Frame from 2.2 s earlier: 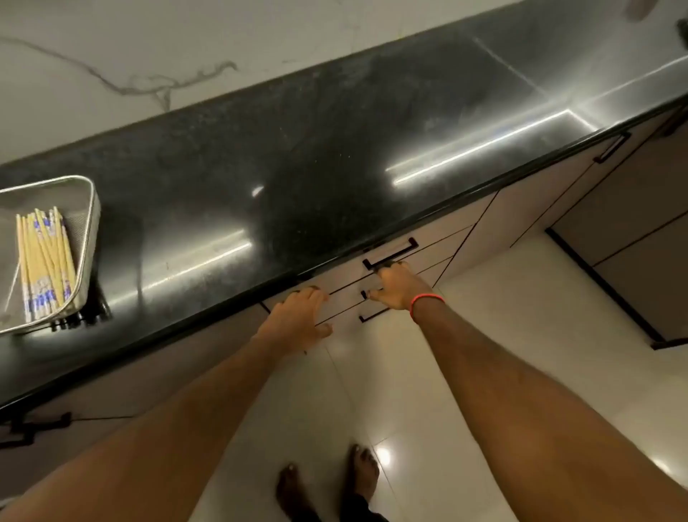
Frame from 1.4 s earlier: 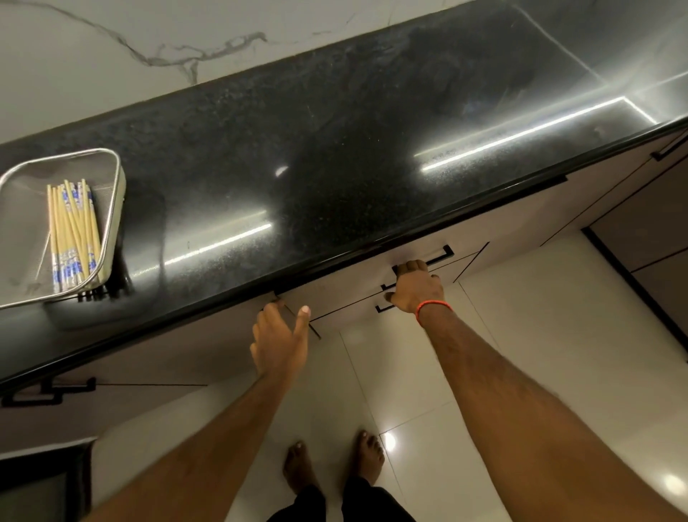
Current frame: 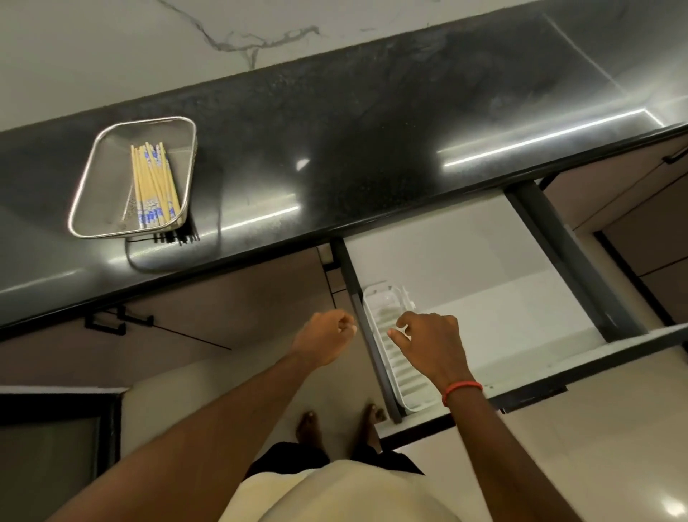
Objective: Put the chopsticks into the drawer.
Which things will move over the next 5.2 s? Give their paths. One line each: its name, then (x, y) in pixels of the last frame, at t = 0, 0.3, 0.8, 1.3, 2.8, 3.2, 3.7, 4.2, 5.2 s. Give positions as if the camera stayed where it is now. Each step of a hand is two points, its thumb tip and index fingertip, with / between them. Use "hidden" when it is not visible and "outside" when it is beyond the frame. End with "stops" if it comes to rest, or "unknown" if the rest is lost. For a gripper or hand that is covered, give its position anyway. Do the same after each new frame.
bunch of blue-patterned wooden chopsticks: hidden hidden hidden hidden (157, 172) (140, 159) (112, 173) (102, 175) (118, 185)
left hand: (352, 326)/(352, 327) (305, 294)/(307, 289) (180, 253)/(185, 243) (140, 232)/(136, 208) (152, 215)/(153, 186) (133, 164)/(145, 167) (113, 163)/(121, 168) (102, 167)/(110, 170) (121, 186)/(126, 176)
right hand: (388, 324)/(397, 322) (341, 303)/(351, 305) (211, 271)/(226, 272) (138, 234)/(157, 237) (151, 183)/(154, 185) (130, 172)/(133, 171) (155, 179)/(144, 170) (133, 182)/(129, 177) (156, 184)/(162, 187)

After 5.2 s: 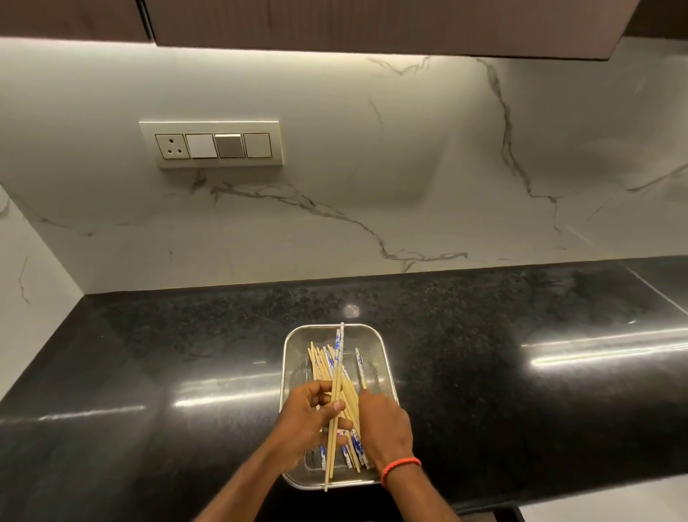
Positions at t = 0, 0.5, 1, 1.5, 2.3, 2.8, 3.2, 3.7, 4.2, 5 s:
bunch of blue-patterned wooden chopsticks: (334, 404) (348, 402) (369, 414) (393, 422) (522, 517) outside outside outside outside hidden
left hand: (339, 407)/(343, 395) (353, 410)/(354, 399) (372, 418)/(377, 407) (394, 425)/(399, 418) outside/(535, 502) outside outside outside outside (469, 520)/(474, 519)
right hand: (357, 401)/(357, 401) (354, 398)/(358, 378) (369, 415)/(366, 407) (385, 442)/(387, 421) outside outside outside outside outside outside

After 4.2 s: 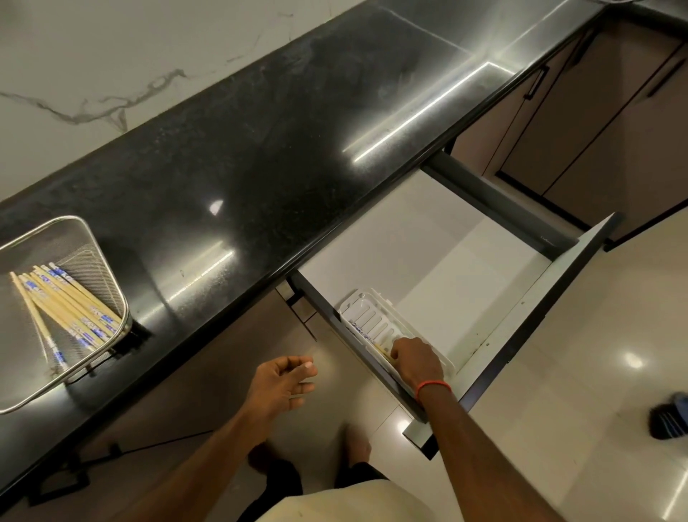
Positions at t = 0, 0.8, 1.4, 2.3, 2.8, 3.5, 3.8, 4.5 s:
left hand: (313, 365)/(312, 363) (176, 328)/(178, 324) outside outside outside outside outside outside
right hand: (403, 352)/(399, 356) (290, 305)/(294, 303) (43, 328)/(52, 316) outside (65, 299)/(66, 292) outside outside outside

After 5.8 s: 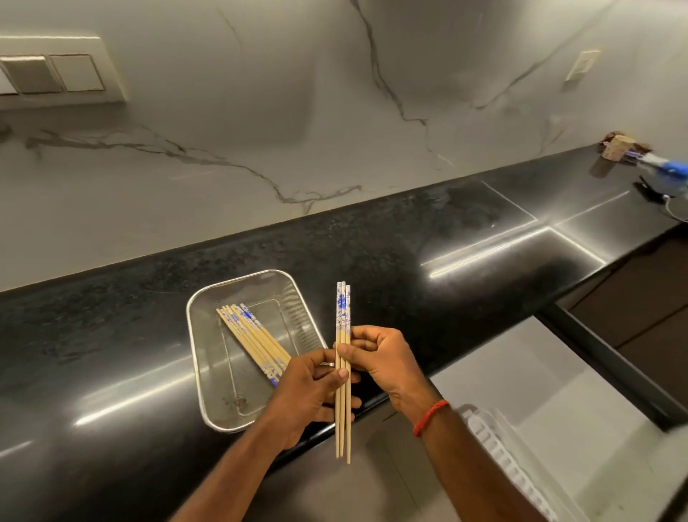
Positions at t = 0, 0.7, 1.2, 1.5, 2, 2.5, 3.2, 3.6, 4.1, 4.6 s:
bunch of blue-patterned wooden chopsticks: (343, 371) (517, 415) (537, 456) (526, 466) (513, 478) (511, 477) (510, 479) (520, 476) hidden hidden
left hand: (344, 371)/(349, 362) (492, 453)/(487, 451) (514, 486)/(503, 487) (513, 504)/(499, 506) (499, 497)/(498, 504) (494, 505)/(495, 510) (495, 511)/(481, 510) (469, 487)/(471, 490) (387, 433)/(389, 433) (261, 377)/(269, 377)
right hand: (339, 348)/(338, 336) (518, 409)/(513, 392) (535, 453)/(531, 455) (527, 470)/(530, 479) (527, 474)/(519, 472) (530, 479)/(521, 474) (529, 491)/(523, 482) (533, 487)/(531, 485) (458, 429)/(458, 423) (298, 379)/(302, 373)

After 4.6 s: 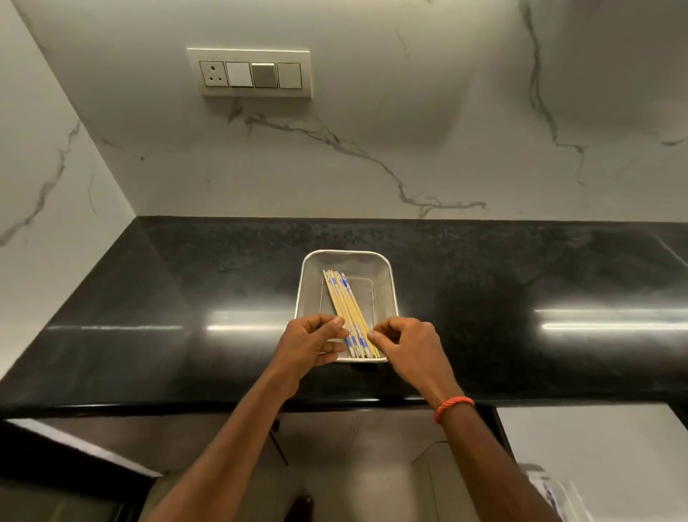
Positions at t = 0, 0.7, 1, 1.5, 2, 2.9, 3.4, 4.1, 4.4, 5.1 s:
bunch of blue-patterned wooden chopsticks: hidden hidden hidden (350, 296) (315, 299) (311, 303) (302, 302) (307, 307) (309, 305) (297, 285)
left hand: (339, 318)/(345, 323) (324, 314)/(326, 318) (325, 310)/(329, 316) (329, 296)/(334, 300) (319, 288)/(323, 289) (313, 295)/(319, 294) (305, 294)/(307, 289) (309, 297)/(314, 295) (312, 295)/(317, 292) (300, 274)/(305, 273)
right hand: (367, 334)/(371, 332) (344, 318)/(354, 318) (348, 315)/(352, 317) (350, 297)/(351, 297) (351, 301)/(354, 300) (309, 310)/(314, 302) (329, 316)/(338, 308) (354, 296)/(349, 296) (336, 314)/(339, 304) (327, 307)/(329, 293)

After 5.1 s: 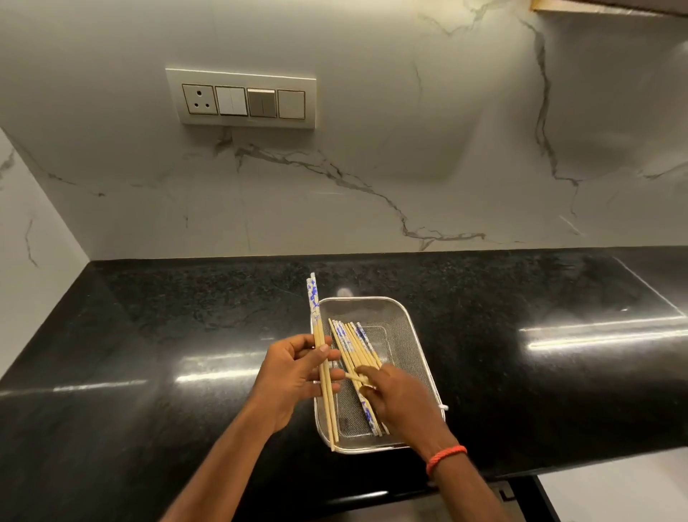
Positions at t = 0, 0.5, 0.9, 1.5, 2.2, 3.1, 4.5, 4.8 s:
bunch of blue-patterned wooden chopsticks: (324, 361) (339, 358) (385, 384) (496, 443) outside outside outside outside
left hand: (326, 347)/(330, 343) (342, 346)/(348, 341) (382, 370)/(392, 367) (491, 436)/(501, 425) outside outside outside outside
right hand: (359, 383)/(357, 362) (409, 347)/(400, 336) (391, 390)/(379, 362) (503, 452)/(498, 407) outside outside outside outside

